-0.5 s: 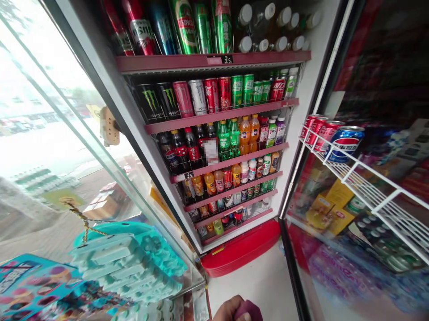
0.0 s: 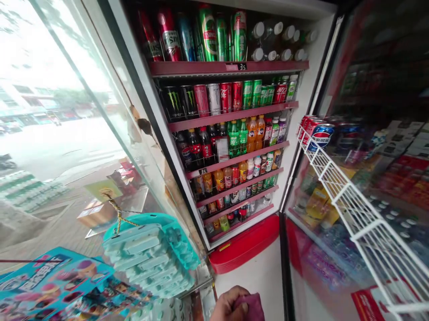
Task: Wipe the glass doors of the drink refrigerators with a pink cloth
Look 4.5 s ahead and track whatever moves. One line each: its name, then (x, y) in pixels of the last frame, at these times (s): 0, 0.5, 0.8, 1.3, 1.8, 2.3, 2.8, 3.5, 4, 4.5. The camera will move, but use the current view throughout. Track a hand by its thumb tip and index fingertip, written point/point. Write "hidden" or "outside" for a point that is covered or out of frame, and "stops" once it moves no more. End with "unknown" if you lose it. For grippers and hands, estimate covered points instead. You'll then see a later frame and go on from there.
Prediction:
pink cloth: (251, 308) outside outside (214, 316) (238, 310) (250, 261) (244, 256) (249, 252) (255, 249) (263, 264)
red-framed glass refrigerator door: (307, 153) (271, 147) (252, 143) (246, 142) stops
left hand: (244, 309)/(245, 307) outside outside/(171, 319) (199, 287)/(206, 277) (238, 281)/(244, 279) (216, 259)/(214, 258) (210, 242)/(214, 240) (211, 240)/(211, 243) (213, 239)/(210, 243) (222, 242)/(216, 248)

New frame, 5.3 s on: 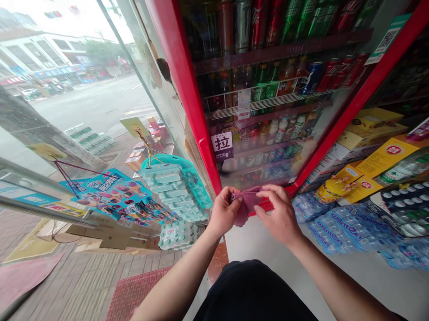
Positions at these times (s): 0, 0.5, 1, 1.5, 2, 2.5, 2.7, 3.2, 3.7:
pink cloth: (246, 203) (241, 207) (245, 198) (241, 209) (243, 219) (228, 203) (216, 185) (204, 176) (205, 178)
left hand: (244, 196)/(239, 197) (237, 198)/(234, 198) (233, 201)/(231, 196) (233, 184)/(228, 184) (241, 226)/(238, 210) (219, 199)/(218, 197) (206, 180)/(206, 176) (193, 177)/(193, 175) (190, 179)/(190, 173)
right hand: (258, 206)/(255, 199) (257, 210)/(254, 208) (262, 196)/(262, 193) (247, 205)/(246, 194) (247, 218)/(245, 205) (233, 196)/(236, 193) (218, 176)/(222, 172) (207, 162)/(206, 156) (205, 161)/(203, 159)

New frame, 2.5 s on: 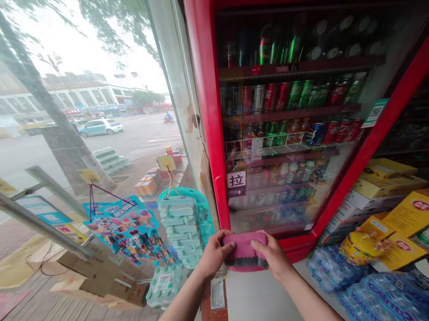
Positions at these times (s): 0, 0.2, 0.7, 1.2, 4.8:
pink cloth: (245, 249) (232, 226) (220, 213) (220, 215) hidden
left hand: (236, 243)/(234, 240) (223, 219)/(222, 214) (212, 214)/(210, 211) (208, 216)/(207, 209) unknown
right hand: (251, 241)/(252, 238) (236, 216)/(238, 212) (224, 199)/(222, 192) (221, 197)/(219, 194) unknown

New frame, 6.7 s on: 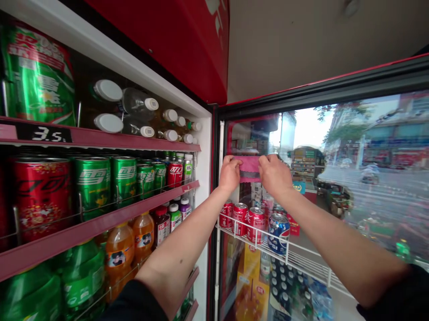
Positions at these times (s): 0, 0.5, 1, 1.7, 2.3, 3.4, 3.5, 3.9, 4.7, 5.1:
pink cloth: (249, 168) (249, 167) (246, 161) (240, 129) (249, 127) (383, 110) (399, 109) outside outside outside
left hand: (236, 165)/(243, 165) (239, 176)/(245, 167) (241, 180)/(241, 164) (235, 147)/(235, 130) (244, 145)/(246, 126) (370, 137)/(372, 110) (384, 137)/(387, 107) outside outside outside
right hand: (263, 165)/(262, 165) (253, 185)/(247, 172) (249, 180)/(241, 165) (239, 143)/(236, 129) (249, 142)/(246, 127) (379, 137)/(376, 109) (394, 137)/(391, 107) outside outside outside

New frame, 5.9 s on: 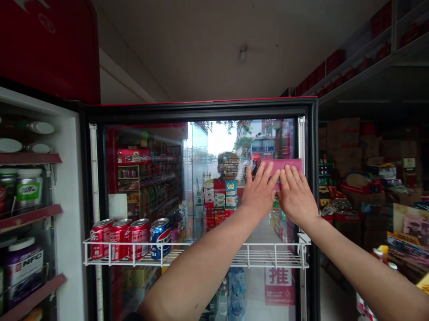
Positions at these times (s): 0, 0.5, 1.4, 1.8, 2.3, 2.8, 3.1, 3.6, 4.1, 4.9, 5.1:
pink cloth: (280, 171) (276, 193) (252, 128) (248, 154) (244, 191) (229, 172) (219, 144) (215, 137) (214, 174) (199, 177) (194, 159)
left hand: (276, 189)/(279, 170) (272, 216)/(272, 195) (245, 146)/(248, 125) (242, 171)/(245, 152) (241, 210)/(240, 191) (222, 182)/(225, 171) (210, 154)/(216, 141) (207, 151)/(211, 133) (204, 187)/(210, 171) (186, 190)/(195, 175) (180, 170)/(189, 155)
right hand: (279, 190)/(280, 170) (276, 213)/(273, 192) (249, 144)/(250, 124) (245, 171)/(246, 150) (243, 210)/(241, 190) (230, 189)/(226, 171) (220, 160)/(216, 143) (216, 154)/(215, 134) (215, 191)/(211, 171) (203, 197)/(198, 179) (196, 176)/(194, 158)

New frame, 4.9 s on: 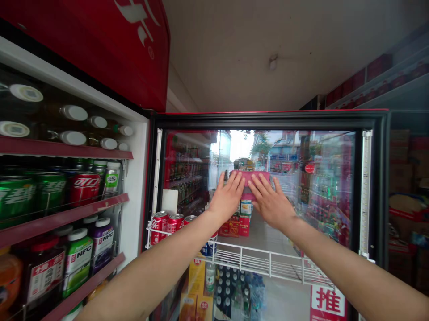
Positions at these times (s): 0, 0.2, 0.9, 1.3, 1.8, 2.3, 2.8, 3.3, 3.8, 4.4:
pink cloth: (249, 181) (246, 164) (240, 151) (236, 176) (229, 190) (220, 152) (220, 139) (215, 157) (207, 183) (200, 162)
left hand: (238, 192)/(245, 179) (234, 173)/(242, 160) (227, 164)/(235, 149) (222, 189)/(230, 174) (224, 206)/(224, 189) (212, 160)/(217, 148) (208, 152)/(215, 138) (203, 170)/(209, 156) (198, 194)/(203, 182) (195, 177)/(194, 159)
right hand: (252, 200)/(248, 183) (248, 180)/(245, 163) (239, 167)/(239, 148) (236, 192)/(233, 174) (231, 209)/(226, 192) (222, 166)/(219, 151) (219, 153)/(219, 139) (215, 172)/(214, 158) (213, 200)/(206, 187) (204, 176)/(199, 163)

